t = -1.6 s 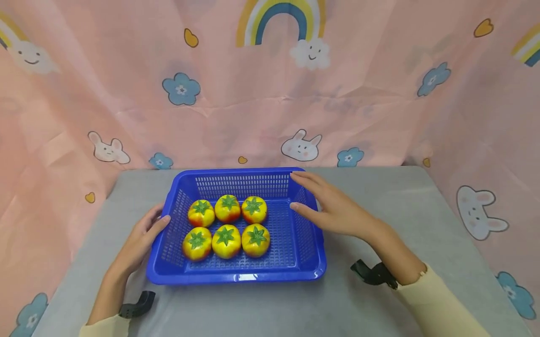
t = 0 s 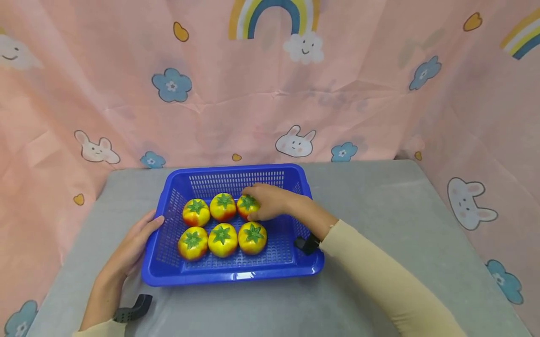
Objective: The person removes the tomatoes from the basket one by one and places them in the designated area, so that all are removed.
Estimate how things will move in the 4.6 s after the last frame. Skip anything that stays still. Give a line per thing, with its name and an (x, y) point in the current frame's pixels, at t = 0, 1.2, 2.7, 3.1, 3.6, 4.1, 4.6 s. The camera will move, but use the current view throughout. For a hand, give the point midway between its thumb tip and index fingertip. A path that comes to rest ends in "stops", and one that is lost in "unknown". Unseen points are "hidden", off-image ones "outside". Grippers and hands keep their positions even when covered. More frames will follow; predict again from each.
yellow and red tomato: (249, 206) (251, 194) (310, 193) (326, 194) (328, 194) (331, 193) (328, 197)
right hand: (252, 206) (253, 194) (312, 194) (328, 194) (333, 193) stops

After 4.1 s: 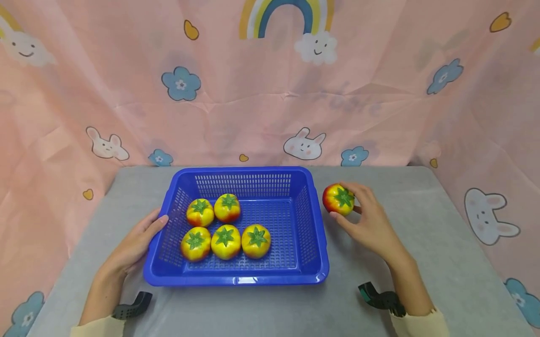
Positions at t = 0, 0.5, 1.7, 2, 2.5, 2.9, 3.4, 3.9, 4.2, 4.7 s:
right hand: (342, 199) (340, 202) (341, 204) (341, 202) (339, 203) (343, 200) (344, 196) (328, 188) (313, 178) (277, 171)

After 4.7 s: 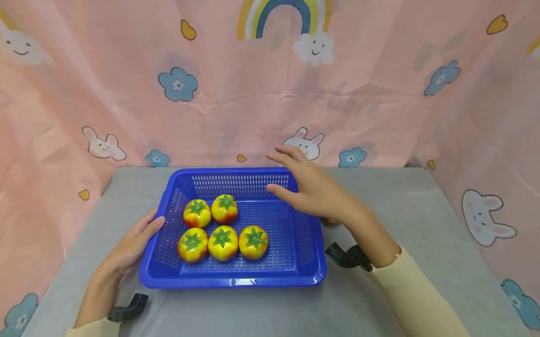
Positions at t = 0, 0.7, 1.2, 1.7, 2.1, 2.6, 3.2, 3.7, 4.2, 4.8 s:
right hand: (275, 172) (239, 177) (222, 194) (228, 197) (228, 200) (228, 204) stops

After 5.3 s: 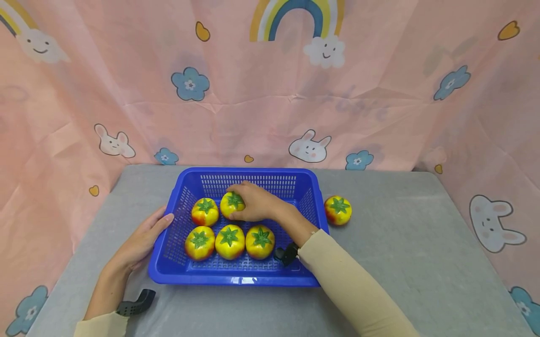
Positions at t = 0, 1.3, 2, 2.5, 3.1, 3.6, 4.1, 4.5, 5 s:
yellow and red tomato: (233, 205) (233, 204) (232, 201) (231, 196) (249, 191) (278, 192) (307, 198) (320, 201) (332, 199)
right hand: (236, 203) (236, 202) (236, 200) (234, 194) (253, 190) (282, 192) (310, 198) (325, 202) (338, 198)

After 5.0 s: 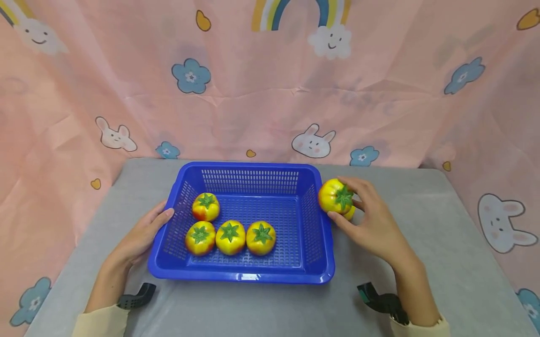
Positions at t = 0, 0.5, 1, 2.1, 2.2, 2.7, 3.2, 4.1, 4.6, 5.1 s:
yellow and red tomato: (336, 197) (359, 192) (369, 197) (371, 210) stops
right hand: (341, 196) (365, 192) (375, 196) (374, 206) (375, 206) (374, 206) (375, 205) (379, 197) (380, 194) (369, 194)

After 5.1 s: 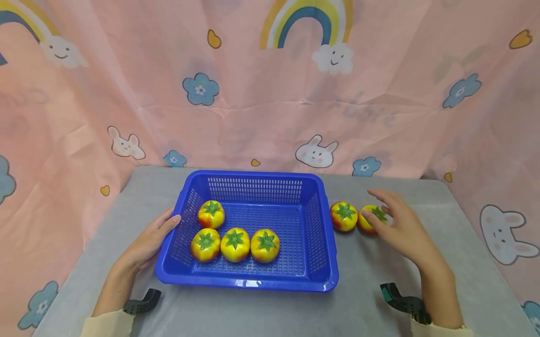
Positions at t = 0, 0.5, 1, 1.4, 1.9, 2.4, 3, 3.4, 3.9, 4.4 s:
right hand: (371, 203) (361, 202) (336, 202) (317, 193) (294, 188) (265, 183) (231, 194) (217, 196) (217, 202) (212, 210)

